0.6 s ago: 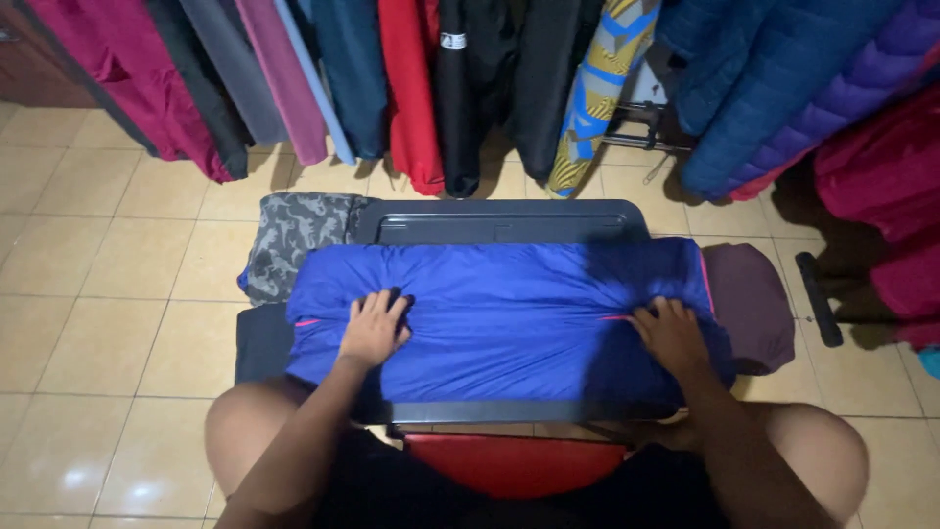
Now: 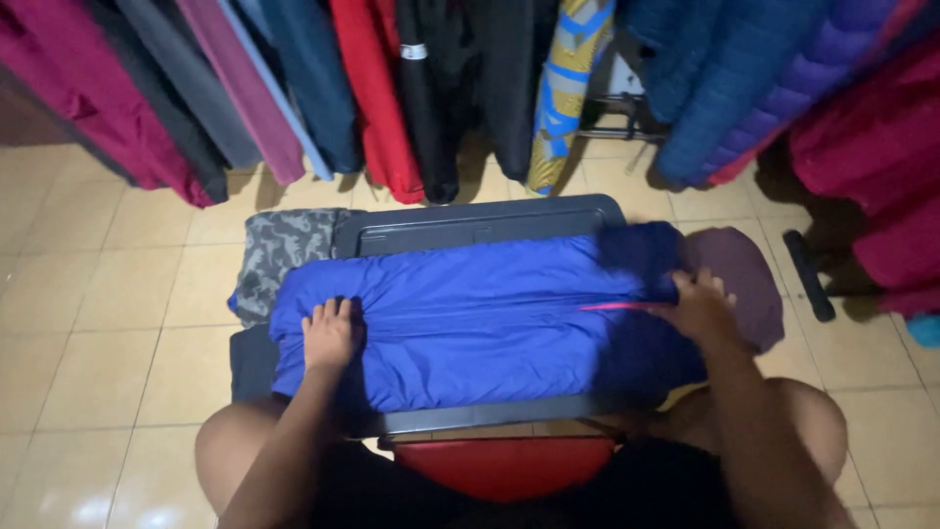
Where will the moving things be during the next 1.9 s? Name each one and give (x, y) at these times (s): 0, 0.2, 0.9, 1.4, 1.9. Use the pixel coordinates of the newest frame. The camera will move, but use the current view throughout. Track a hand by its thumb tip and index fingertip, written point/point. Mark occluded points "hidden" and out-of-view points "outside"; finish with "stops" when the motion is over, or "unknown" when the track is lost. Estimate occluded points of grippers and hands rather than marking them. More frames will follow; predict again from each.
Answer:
blue jacket with pink zipper: (485, 319) (495, 319) (479, 317) (503, 324) (502, 315)
left hand: (358, 331)/(350, 309) (392, 328)/(390, 303) (669, 307)/(691, 283) (687, 264)/(693, 251) (675, 320)/(689, 288)
right hand: (649, 311)/(671, 279) (669, 317)/(696, 292) (665, 326)/(676, 306) (684, 294)/(686, 283) (699, 281)/(699, 271)

